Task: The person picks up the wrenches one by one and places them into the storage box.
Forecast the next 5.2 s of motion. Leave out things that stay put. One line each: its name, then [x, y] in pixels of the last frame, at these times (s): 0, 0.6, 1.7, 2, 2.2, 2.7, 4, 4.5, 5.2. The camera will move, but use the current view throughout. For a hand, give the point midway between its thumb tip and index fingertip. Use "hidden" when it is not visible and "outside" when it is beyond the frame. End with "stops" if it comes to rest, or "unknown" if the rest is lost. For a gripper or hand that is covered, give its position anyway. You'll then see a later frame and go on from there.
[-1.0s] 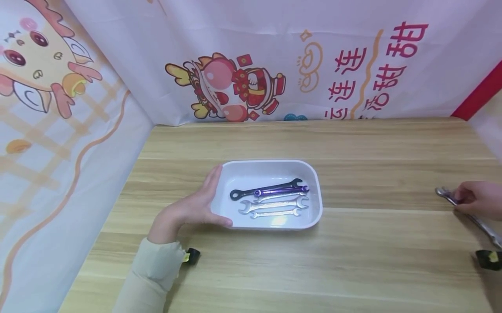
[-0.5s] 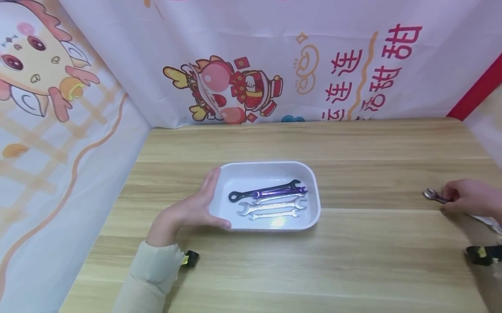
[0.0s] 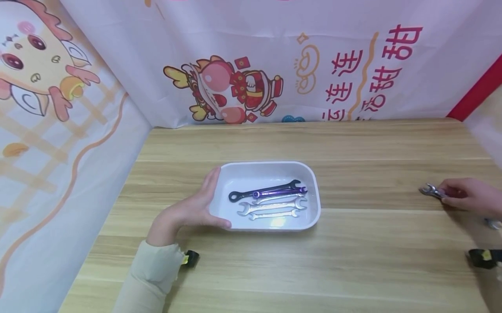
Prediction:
shiny silver wrench: [461, 207] [459, 200] [435, 183] [421, 179] [412, 176] [392, 171] [336, 170] [305, 180] [279, 204]
right hand: [435, 197] [431, 189] [408, 174] [395, 170] [388, 168] [368, 164] [314, 167] [286, 181] [259, 206]

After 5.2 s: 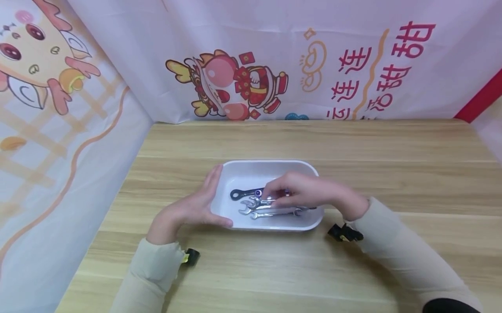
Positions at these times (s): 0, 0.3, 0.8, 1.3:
shiny silver wrench: [282, 204] [281, 215] [280, 223] [280, 223]
right hand: [262, 207] [262, 215] [264, 222] [265, 222]

